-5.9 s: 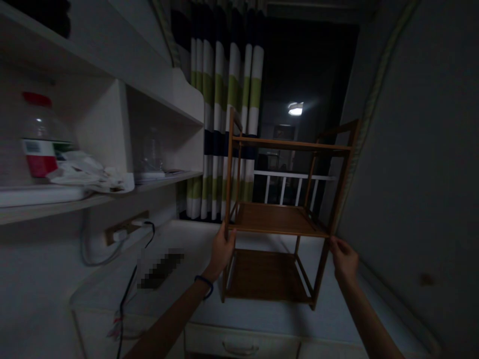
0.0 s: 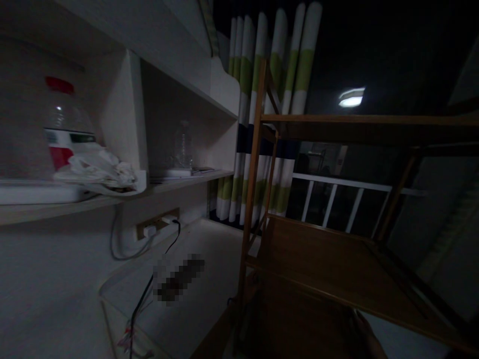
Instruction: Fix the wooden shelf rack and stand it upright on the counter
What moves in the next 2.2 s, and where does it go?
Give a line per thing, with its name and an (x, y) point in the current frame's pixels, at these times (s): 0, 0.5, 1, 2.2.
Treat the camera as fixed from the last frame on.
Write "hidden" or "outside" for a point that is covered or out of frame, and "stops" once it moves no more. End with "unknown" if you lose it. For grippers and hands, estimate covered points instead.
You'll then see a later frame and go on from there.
three-tier wooden shelf rack: hidden (337, 254) (344, 268) (324, 266)

